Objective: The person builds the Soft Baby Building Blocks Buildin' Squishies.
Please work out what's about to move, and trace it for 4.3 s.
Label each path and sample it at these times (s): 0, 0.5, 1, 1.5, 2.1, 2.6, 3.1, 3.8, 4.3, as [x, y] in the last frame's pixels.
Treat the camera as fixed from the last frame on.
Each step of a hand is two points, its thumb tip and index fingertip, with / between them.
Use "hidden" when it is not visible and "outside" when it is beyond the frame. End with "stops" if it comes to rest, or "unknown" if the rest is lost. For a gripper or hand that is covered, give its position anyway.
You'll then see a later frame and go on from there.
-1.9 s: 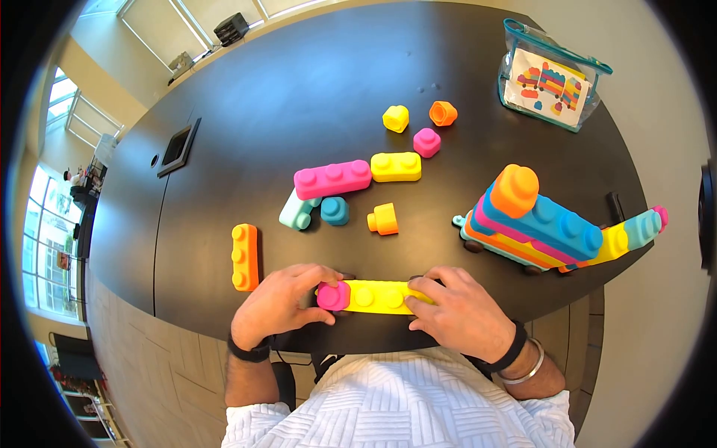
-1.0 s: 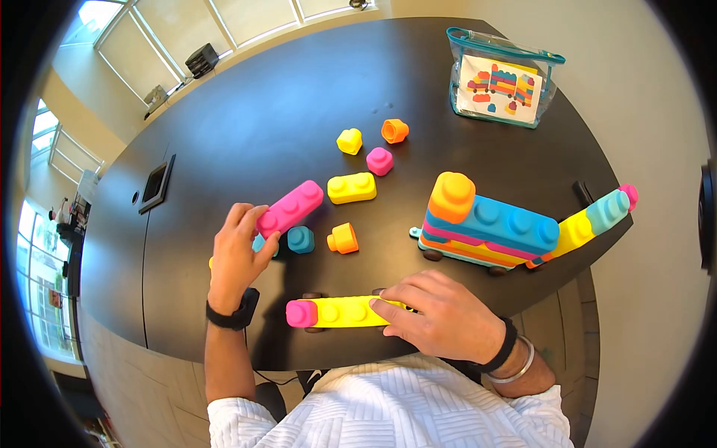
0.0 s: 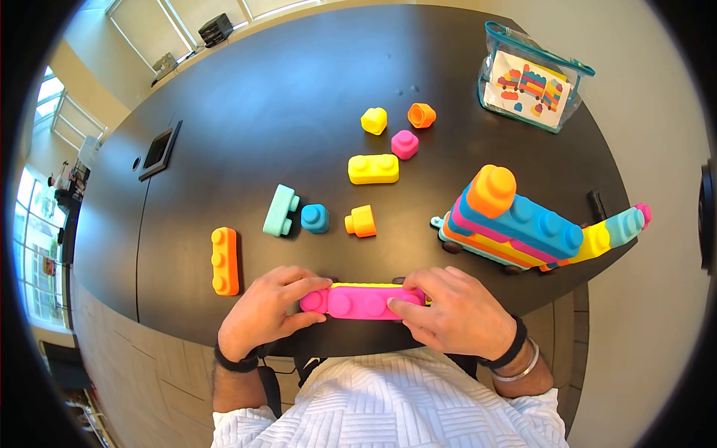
long pink three-stud block: [373, 302] [374, 300] [381, 305] [385, 306] [386, 308] [390, 307] [371, 301] [371, 301] [380, 303]
small yellow one-stud block: [374, 121] [374, 121] [374, 121] [374, 121] [375, 121] [368, 134] [327, 302] stops
yellow two-stud block: [373, 169] [373, 169] [373, 169] [370, 177] [372, 184] stops
left hand: [324, 319]/[328, 280] [323, 321]/[333, 287] [356, 185]/[370, 148] [351, 181]/[354, 159] [373, 128]/[384, 104] [372, 148]/[370, 120] [340, 321]/[335, 283] [340, 352]/[346, 276] [288, 226]/[283, 188]
right hand: [410, 317]/[396, 303] [408, 311]/[402, 305] [410, 317]/[406, 304] [425, 327]/[413, 310] [424, 325]/[426, 319] [430, 319]/[434, 315] [404, 325]/[402, 318] [404, 327]/[401, 317] [413, 320]/[411, 312]

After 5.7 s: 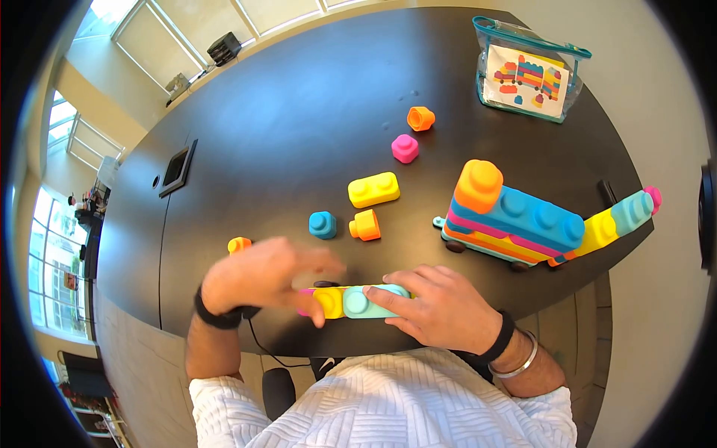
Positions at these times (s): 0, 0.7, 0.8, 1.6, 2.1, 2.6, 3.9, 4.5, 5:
yellow wheeled train base: [356, 302] [365, 306] [367, 307] [373, 303] [373, 303] [367, 306] [390, 306] [381, 305] [392, 302]
small orange one-stud block: [365, 225] [404, 112] [403, 119] [388, 242] [340, 310] [364, 306] [399, 303] stops
small orange one-stud block: [420, 118] [420, 118] [420, 118] [412, 231] [412, 294] [405, 302] [422, 298] [416, 300] [429, 299]
small pink one-stud block: [404, 148] [404, 148] [404, 148] [404, 148] [404, 148] [404, 148] [402, 155] [385, 179] [365, 210]
yellow two-stud block: [373, 189] [373, 189] [373, 189] [373, 189] [373, 189] [373, 189] [373, 189] [373, 189] [368, 219]
left hand: [326, 316]/[336, 270] [402, 118]/[413, 102] [408, 105]/[411, 94] [425, 267]/[439, 200] [351, 330]/[352, 288] [355, 318]/[374, 282] [391, 165]/[412, 143] [379, 189]/[390, 162] [359, 221]/[371, 196]
right hand: [391, 318]/[369, 289] [414, 320]/[394, 300] [416, 322]/[406, 304] [416, 322]/[465, 248] [400, 316]/[397, 280] [395, 318]/[382, 290] [425, 322]/[435, 300] [418, 320]/[426, 301] [429, 310]/[429, 285]

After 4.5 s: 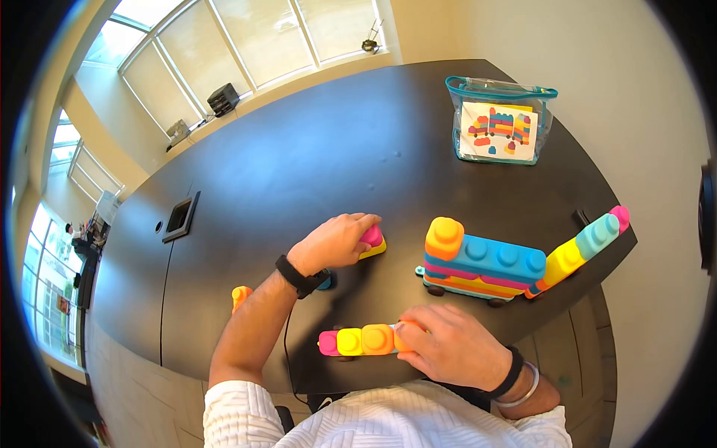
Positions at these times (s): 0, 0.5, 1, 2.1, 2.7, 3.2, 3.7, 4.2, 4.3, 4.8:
yellow wheeled train base: [370, 342] [379, 339] [393, 328] [379, 243] [322, 212] [299, 218] [274, 233] [265, 238] stops
small pink one-stud block: [328, 343] [328, 343] hidden hidden hidden hidden [245, 246] [240, 247] [239, 248] [234, 250]
long pink three-stud block: hidden hidden hidden [376, 237] [324, 203] [300, 207] [275, 223] [265, 228] stops
small yellow one-stud block: [350, 342] [350, 342] [378, 318] [355, 210] [296, 192] [280, 205] [250, 221] [243, 229] [242, 230] [239, 233]
light blue two-stud block: hidden hidden [415, 336] [382, 236] [327, 193] [304, 192] [276, 211] [265, 217] stops
small orange one-stud block: [378, 339] [378, 339] [401, 317] [369, 209] [310, 179] [287, 183] [258, 203] [249, 209] [248, 211] [244, 214]
small orange one-stud block: [402, 338] [414, 337] [429, 328] [390, 224] [331, 174] [303, 169] [274, 191] [263, 197] [263, 198] [258, 202]
small pink one-stud block: [371, 235] [355, 263] [322, 278] stops
yellow two-stud block: [370, 249] [358, 271] [315, 287] stops
block train car with teal top and light blue base: [482, 267] [482, 267] [482, 267] [482, 267] [378, 211] [352, 165] [324, 176] [310, 180] stops
block train car with yellow blocks and orange base: [574, 253] [574, 253] [574, 253] [574, 253] [480, 255] [434, 205] [413, 187] [405, 166] [404, 166] [394, 165]
left hand: [366, 245]/[376, 220] [350, 273]/[360, 251] [375, 330]/[394, 301] [355, 229]/[370, 197] [308, 211]/[296, 173] [293, 221]/[272, 193] [262, 236]/[246, 211] [255, 243]/[235, 221] [253, 245]/[236, 222] [260, 300]/[239, 272]
right hand: [401, 353]/[406, 335] [412, 344]/[409, 322] [413, 352]/[423, 308] [421, 372]/[427, 344] [394, 381]/[391, 361] [387, 379]/[385, 361] [406, 303]/[405, 266] [417, 279]/[417, 231] [415, 288]/[412, 242] [421, 310]/[418, 271]

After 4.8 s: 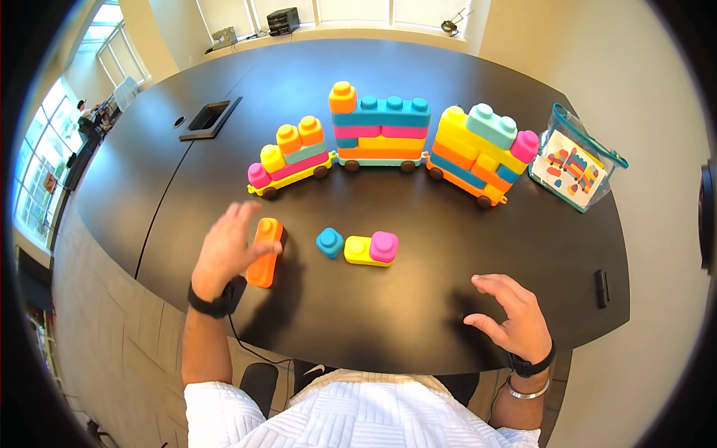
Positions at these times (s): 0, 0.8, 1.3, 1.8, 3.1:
small pink one-stud block: [383, 246] [383, 246] [421, 276] [455, 325] [484, 292]
yellow two-stud block: [367, 252] [367, 252] [405, 275] [431, 319] [472, 281]
small teal one-stud block: [329, 242] [329, 242] [329, 242] [329, 242] [391, 318]
long orange three-stud block: [264, 252] [310, 221] [298, 226] stops
left hand: [272, 245]/[257, 204] [303, 245]/[305, 200] [388, 286]/[401, 256] [413, 333]/[429, 303] [381, 337]/[389, 297]
right hand: [463, 320]/[475, 279] [467, 326]/[477, 296] [444, 334]/[452, 293] [433, 335]/[436, 307] [461, 302]/[487, 262]

